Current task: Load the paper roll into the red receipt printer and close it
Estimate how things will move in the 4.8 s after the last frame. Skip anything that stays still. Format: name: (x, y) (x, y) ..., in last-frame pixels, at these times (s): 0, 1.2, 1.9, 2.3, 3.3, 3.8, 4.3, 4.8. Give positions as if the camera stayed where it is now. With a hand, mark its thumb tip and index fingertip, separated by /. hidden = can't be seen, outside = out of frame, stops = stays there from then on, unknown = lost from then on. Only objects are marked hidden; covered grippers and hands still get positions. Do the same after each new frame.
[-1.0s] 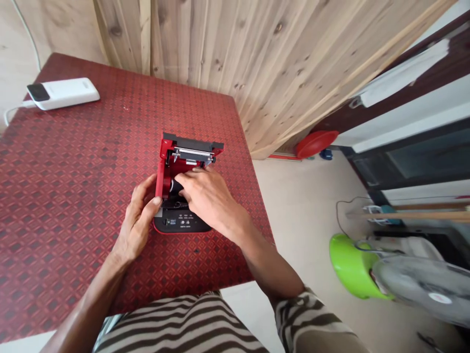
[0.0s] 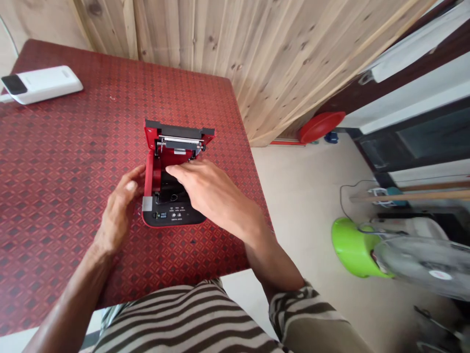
dark paper roll with white core: (171, 180) hidden hidden (178, 180) (169, 183) (206, 200) stops
dark paper roll with white core: (210, 167) (210, 167) (210, 167) (210, 167) (210, 167) (210, 167) (208, 168) (227, 180)
right hand: (179, 181)/(165, 178) (179, 207)/(175, 208) (218, 181)/(211, 176) (224, 179)/(219, 176) (171, 183)/(166, 181) (205, 207)/(203, 197) (207, 177)/(208, 162) (213, 197)/(208, 167)

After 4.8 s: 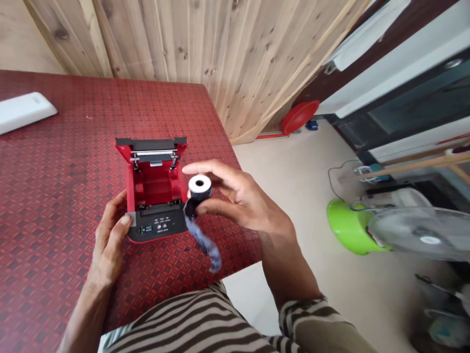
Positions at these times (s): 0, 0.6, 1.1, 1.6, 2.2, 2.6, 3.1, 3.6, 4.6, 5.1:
dark paper roll with white core: (200, 187) (151, 192) (152, 188) (155, 189) hidden hidden hidden hidden hidden (151, 189)
left hand: (128, 213)/(129, 193) (132, 214)/(132, 192) (130, 214)/(132, 192) (101, 128)/(110, 134) (147, 194)/(141, 174) (146, 194)/(140, 173) (137, 213)/(130, 186) (137, 213)/(135, 185) (129, 202)/(133, 186) (130, 202)/(132, 186)
right hand: (190, 206)/(184, 177) (157, 191)/(151, 195) (158, 187)/(154, 192) (158, 225)/(150, 221) (166, 223)/(159, 223) (171, 217)/(160, 219) (210, 188)/(205, 185) (206, 183)/(200, 182) (147, 178)/(141, 183) (152, 182)/(144, 184)

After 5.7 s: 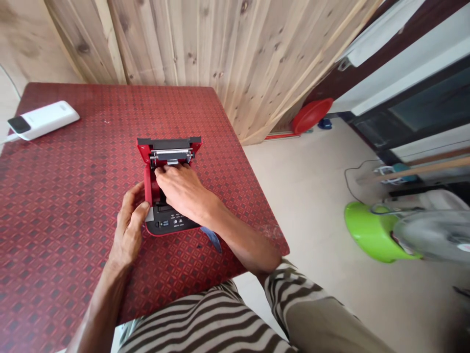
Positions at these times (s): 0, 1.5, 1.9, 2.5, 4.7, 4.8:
dark paper roll with white core: (206, 205) (206, 205) (208, 204) (194, 186) (174, 185) (174, 185)
right hand: (166, 179)/(156, 179) (209, 184)/(209, 166) (208, 211)/(197, 203) (191, 200)/(191, 183) (171, 210)/(175, 214) (168, 214)/(176, 217)

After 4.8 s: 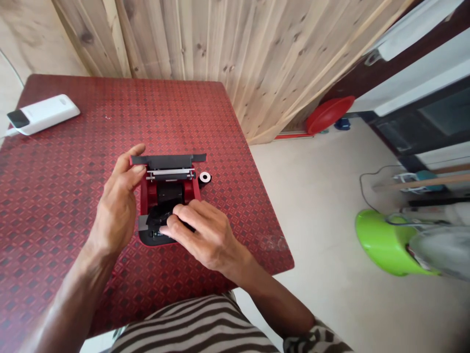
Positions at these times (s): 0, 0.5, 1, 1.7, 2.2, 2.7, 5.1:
dark paper roll with white core: (204, 178) (204, 178) (204, 178) (204, 178) (204, 178) (204, 178) (240, 170)
left hand: (142, 161)/(148, 151) (147, 177)/(140, 161) (153, 200)/(148, 181) (143, 220)/(139, 192) (147, 219)/(143, 192) (138, 201)/(138, 182) (151, 187)/(154, 179)
right hand: (162, 225)/(171, 227) (176, 227)/(173, 230) (179, 222)/(172, 228) (215, 216)/(209, 213) (213, 209)/(205, 209) (190, 202)/(180, 199) (224, 181)/(221, 157)

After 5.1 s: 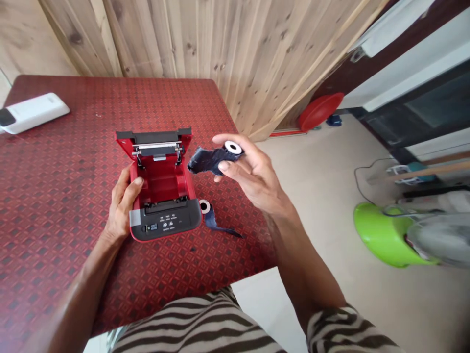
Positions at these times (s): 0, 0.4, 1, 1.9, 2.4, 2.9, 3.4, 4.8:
dark paper roll with white core: (231, 152) (195, 171) (165, 186) (160, 185) (164, 187) stops
left hand: (142, 178)/(146, 172) (120, 194)/(116, 162) (150, 218)/(150, 244) (151, 189)/(148, 211) (137, 184)/(139, 207) (139, 145)/(138, 136) (150, 190)/(147, 164) (143, 205)/(136, 173)
right hand: (216, 164)/(213, 142) (177, 218)/(186, 174) (160, 192)/(154, 189) (163, 194)/(152, 197) (167, 202)/(161, 204) (175, 213)/(167, 215) (176, 212)/(169, 216) (209, 186)/(202, 182)

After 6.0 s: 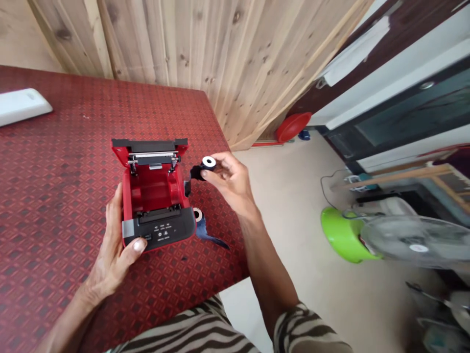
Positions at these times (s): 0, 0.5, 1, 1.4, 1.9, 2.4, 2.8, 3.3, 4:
dark paper roll with white core: (197, 217) (197, 217) (211, 198) (152, 194) (152, 192) (151, 191) (155, 196) (155, 196) hidden
dark paper roll with white core: (208, 165) (193, 177) stops
left hand: (142, 236)/(121, 187) (143, 233)/(123, 185) (143, 234)/(122, 187) (145, 235)/(122, 185) (145, 235)/(122, 185) (145, 234)/(124, 184) (133, 235)/(125, 185) (127, 138)/(136, 143) (140, 201)/(129, 180)
right hand: (200, 173)/(205, 165) (198, 196)/(200, 190) (203, 211)/(197, 195) (155, 194)/(152, 200) (159, 190)/(153, 197) (160, 190)/(149, 194) (160, 216)/(156, 223) (172, 230)/(166, 231) (175, 225)/(163, 229)

